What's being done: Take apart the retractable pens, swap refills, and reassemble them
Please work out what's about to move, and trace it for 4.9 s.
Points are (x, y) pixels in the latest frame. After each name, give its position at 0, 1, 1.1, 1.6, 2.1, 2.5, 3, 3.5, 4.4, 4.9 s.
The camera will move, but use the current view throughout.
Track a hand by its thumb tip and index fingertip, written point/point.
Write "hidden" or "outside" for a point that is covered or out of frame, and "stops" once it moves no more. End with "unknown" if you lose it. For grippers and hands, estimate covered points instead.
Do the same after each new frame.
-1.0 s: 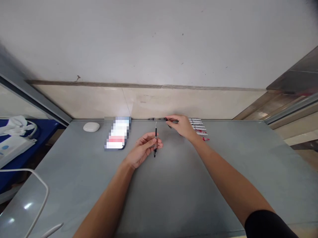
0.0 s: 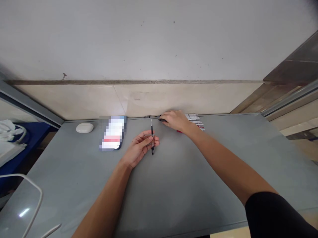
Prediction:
clear pen barrel with black clicker: (153, 145) (155, 150) (155, 149) (156, 151) (155, 151) (151, 141) stops
black ink refill: (152, 131) (163, 138) (164, 138) (165, 142) (172, 134) (172, 138) (171, 145) (170, 144) (169, 142) (172, 141)
left hand: (153, 137)/(154, 134) (161, 145)/(161, 140) (161, 146)/(161, 141) (162, 147)/(164, 145) (160, 148)/(163, 144) (150, 136)/(153, 134) (151, 139)/(154, 137) (153, 141)/(152, 138) (154, 142)/(150, 137) (154, 141)/(150, 135)
right hand: (164, 121)/(160, 121) (169, 134)/(170, 131) (169, 135)/(170, 132) (170, 138)/(173, 138) (180, 127)/(180, 125) (178, 131)/(175, 126) (173, 137)/(170, 133) (173, 137)/(171, 134) (173, 135)/(174, 132) (174, 135)/(176, 132)

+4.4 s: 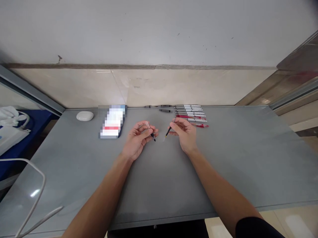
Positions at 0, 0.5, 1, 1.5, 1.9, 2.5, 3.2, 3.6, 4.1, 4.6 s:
black ink refill: (168, 131) (171, 130) (168, 131) (170, 133) (173, 137) (169, 134) (168, 134) (167, 135) (173, 138) (172, 132)
right hand: (172, 124)/(174, 121) (174, 124)/(176, 122) (172, 125)/(170, 121) (174, 125)/(170, 122) (173, 127)/(169, 124) (172, 125)/(170, 122) (171, 126)/(171, 123) (170, 129)/(167, 127) (174, 128)/(170, 126) (175, 124)/(173, 122)

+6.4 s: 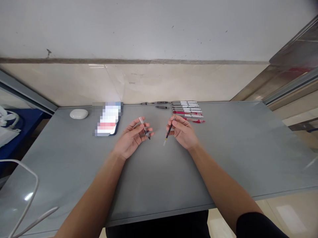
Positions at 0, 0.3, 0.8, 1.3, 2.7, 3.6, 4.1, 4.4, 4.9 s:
clear pen barrel with black clicker: (146, 129) (147, 129) (148, 130) (148, 131) (151, 132) (156, 127) (160, 126) stops
black ink refill: (169, 131) (168, 131) (170, 126) (168, 128) (170, 132) (176, 121) (179, 118) (172, 121) (171, 120)
left hand: (145, 126)/(146, 119) (146, 126)/(146, 121) (146, 126)/(146, 121) (147, 126)/(145, 123) (152, 130)/(151, 122) (164, 129)/(166, 125) (168, 131)/(171, 128) (167, 128)/(168, 130) (168, 127)/(167, 131)
right hand: (173, 122)/(171, 121) (171, 122)/(170, 121) (174, 116)/(172, 114) (173, 118)/(171, 117) (173, 124)/(172, 125) (183, 112)/(182, 110) (191, 109)/(190, 108) (179, 114)/(179, 113) (176, 115)/(177, 115)

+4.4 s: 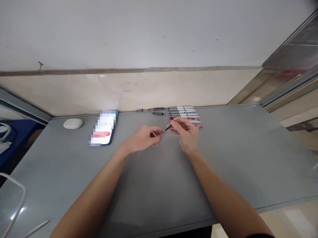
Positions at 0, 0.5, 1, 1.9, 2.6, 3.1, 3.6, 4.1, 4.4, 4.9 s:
clear pen barrel with black clicker: (155, 135) (156, 135) (141, 143) (135, 139) (137, 143) (142, 146) (145, 141) (147, 143) (147, 142) (149, 139)
dark gray pen grip section: (158, 114) (158, 114) (158, 114) (156, 113) (160, 123) (166, 132) (176, 120) (180, 118) (181, 118) (169, 123)
black ink refill: (167, 129) (167, 129) (141, 127) (129, 123) (133, 126) (140, 128) (155, 127) (160, 132) stops
left hand: (163, 137)/(165, 138) (163, 136)/(163, 140) (143, 134)/(148, 135) (134, 130)/(139, 129) (138, 135)/(139, 128) (144, 138)/(144, 130) (153, 136)/(157, 131) (156, 142)/(161, 135) (155, 141)/(161, 135) (157, 138)/(160, 135)
right hand: (174, 122)/(174, 121) (172, 123)/(172, 123) (167, 120)/(165, 116) (158, 113)/(154, 115) (161, 121)/(159, 116) (166, 132)/(166, 127) (178, 119)/(180, 115) (183, 116)/(187, 113) (181, 117)/(185, 114) (170, 123)/(173, 119)

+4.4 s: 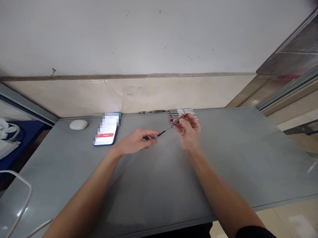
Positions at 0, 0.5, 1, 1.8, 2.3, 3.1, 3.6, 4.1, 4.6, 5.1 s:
clear pen barrel with black clicker: (149, 142) (151, 139) (146, 139) (148, 140) (151, 148) (150, 141) (151, 146) (150, 141) (150, 146) (150, 146)
dark gray pen grip section: (181, 120) (169, 124) (162, 127) (162, 129) (165, 133) (165, 131) stops
left hand: (156, 141)/(161, 136) (158, 138)/(161, 135) (153, 138)/(155, 140) (156, 139)/(156, 142) (158, 143)/(160, 151) (158, 141)/(159, 143) (156, 141)/(158, 150) (157, 140)/(159, 143) (157, 141)/(158, 149) (156, 139)/(157, 148)
right hand: (181, 119)/(184, 116) (170, 125)/(173, 121) (163, 126)/(166, 123) (162, 129)/(166, 125) (166, 129)/(169, 127) (167, 127)/(170, 126) (166, 129)/(168, 127) (166, 128)/(169, 125) (166, 129)/(169, 127) (167, 127)/(169, 125)

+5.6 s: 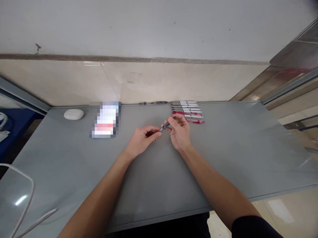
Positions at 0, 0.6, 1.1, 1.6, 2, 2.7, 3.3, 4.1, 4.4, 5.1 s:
clear pen barrel with black clicker: (153, 134) (154, 139) (153, 135) (152, 134) (154, 138) (152, 135) (152, 133) (153, 134) (155, 141) (153, 134)
left hand: (162, 134)/(161, 132) (161, 134)/(162, 140) (160, 132)/(161, 139) (161, 134)/(160, 132) (161, 133)/(161, 142) (160, 133)/(161, 141) (160, 132)/(161, 137) (160, 134)/(161, 136) (162, 136)/(162, 145) (160, 134)/(161, 136)

